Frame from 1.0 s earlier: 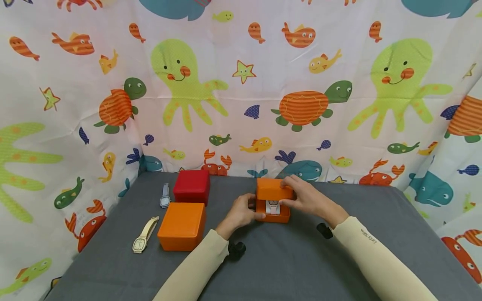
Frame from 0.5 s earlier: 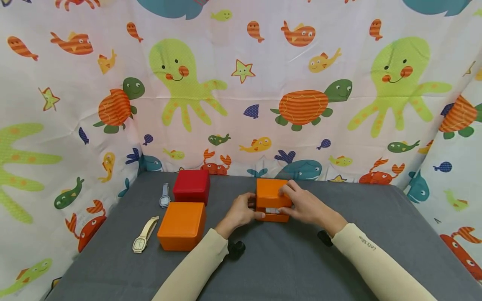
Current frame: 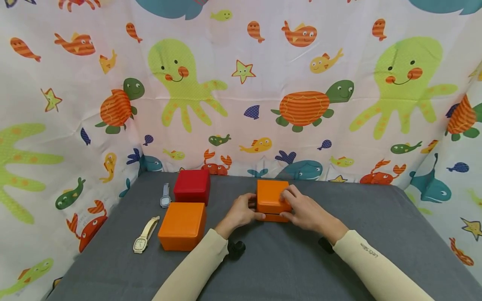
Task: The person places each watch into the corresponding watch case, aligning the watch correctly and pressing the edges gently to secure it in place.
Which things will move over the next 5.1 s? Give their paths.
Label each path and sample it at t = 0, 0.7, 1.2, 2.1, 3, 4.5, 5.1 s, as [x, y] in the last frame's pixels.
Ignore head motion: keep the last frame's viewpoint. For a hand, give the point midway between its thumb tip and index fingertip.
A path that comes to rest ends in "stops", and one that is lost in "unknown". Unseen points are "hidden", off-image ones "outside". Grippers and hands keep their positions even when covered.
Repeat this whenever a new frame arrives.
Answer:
orange watch box: [273, 201] [274, 204] [276, 202] [306, 192] [318, 188] stops
left hand: [263, 205] [262, 203] [264, 201] [295, 190] [306, 187] [248, 211] [210, 211]
right hand: [281, 208] [288, 206] [290, 204] [319, 193] [332, 189] [262, 202] [232, 209]

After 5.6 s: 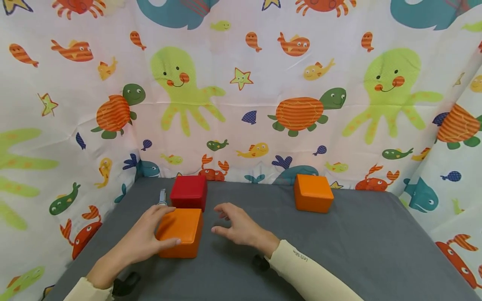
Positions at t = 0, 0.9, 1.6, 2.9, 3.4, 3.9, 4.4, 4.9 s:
orange watch box: [181, 232] [181, 228] [193, 227] [248, 218] [256, 217] [255, 214] stops
left hand: [182, 223] [176, 229] [188, 226] [241, 219] [249, 218] [245, 215] stops
right hand: [215, 219] [198, 228] [209, 227] [262, 219] [269, 219] [266, 213] [266, 211] [263, 222]

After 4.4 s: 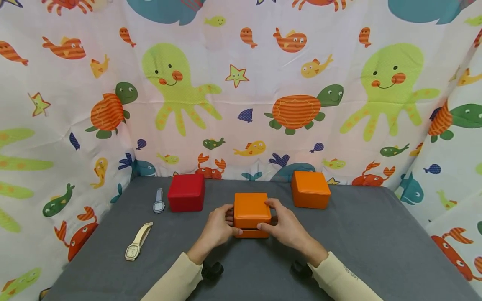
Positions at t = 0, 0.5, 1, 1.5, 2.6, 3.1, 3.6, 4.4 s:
left hand: [242, 217] [240, 218] [241, 220] [241, 221] [242, 220] [241, 221] [241, 221] [215, 221]
right hand: [262, 212] [259, 223] [262, 222] [263, 212] [261, 179] [261, 177] [260, 177] [267, 199]

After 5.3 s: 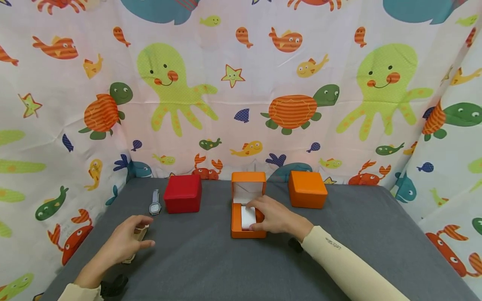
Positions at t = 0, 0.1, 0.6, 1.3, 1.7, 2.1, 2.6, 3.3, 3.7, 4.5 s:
cream-gold wristwatch: [137, 240] [137, 240] [135, 244] [145, 237] [166, 231] [194, 223] [221, 212] [228, 214] stops
white watch cushion: [248, 217] [248, 217] [248, 217] [249, 217] [249, 214] [247, 212] [237, 217] [242, 215] stops
left hand: [159, 231] [156, 233] [146, 240] [150, 236] [171, 230] [199, 222] [226, 215] [236, 215] stops
right hand: [249, 217] [249, 217] [248, 217] [249, 217] [249, 214] [247, 211] [239, 216] [243, 213] stops

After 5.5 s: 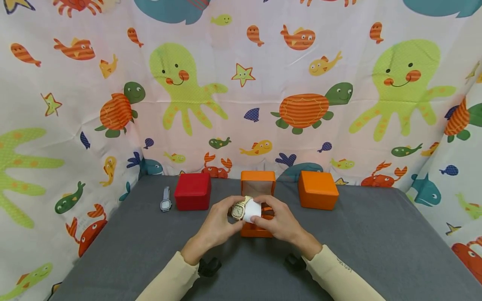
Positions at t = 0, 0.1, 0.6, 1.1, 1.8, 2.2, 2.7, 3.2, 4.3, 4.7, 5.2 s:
cream-gold wristwatch: [239, 211] [239, 210] [243, 210] [249, 209] [247, 217] [252, 227] [251, 224] [250, 217] [252, 212] [256, 209] [260, 210]
white watch cushion: [252, 211] [253, 210] [255, 209] [257, 207] [255, 213] [252, 220] [250, 218] [251, 212] [251, 214] [255, 212] [259, 213]
left hand: [247, 210] [247, 210] [249, 211] [247, 207] [246, 211] [249, 215] [252, 215] [255, 217] [250, 211] [254, 209] [258, 211]

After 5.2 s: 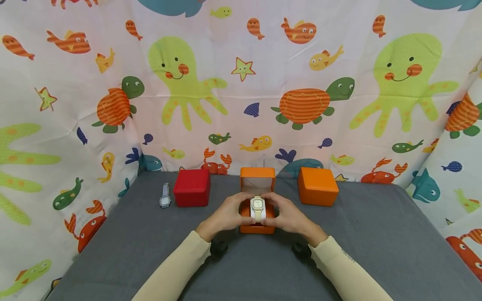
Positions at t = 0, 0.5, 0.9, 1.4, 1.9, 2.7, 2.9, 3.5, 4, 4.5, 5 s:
orange watch box: [258, 201] [258, 201] [258, 201] [258, 201] [257, 202] [258, 208] [258, 209] [257, 211] [258, 212] [258, 209] [259, 206]
left hand: [258, 207] [258, 209] [259, 210] [252, 211] [248, 214] [248, 214] [248, 214] [248, 214] [248, 214] [246, 210] [248, 205]
right hand: [261, 208] [262, 209] [262, 209] [272, 183] [265, 173] [266, 191] [267, 199] [265, 217] [266, 219] [273, 210] [274, 208]

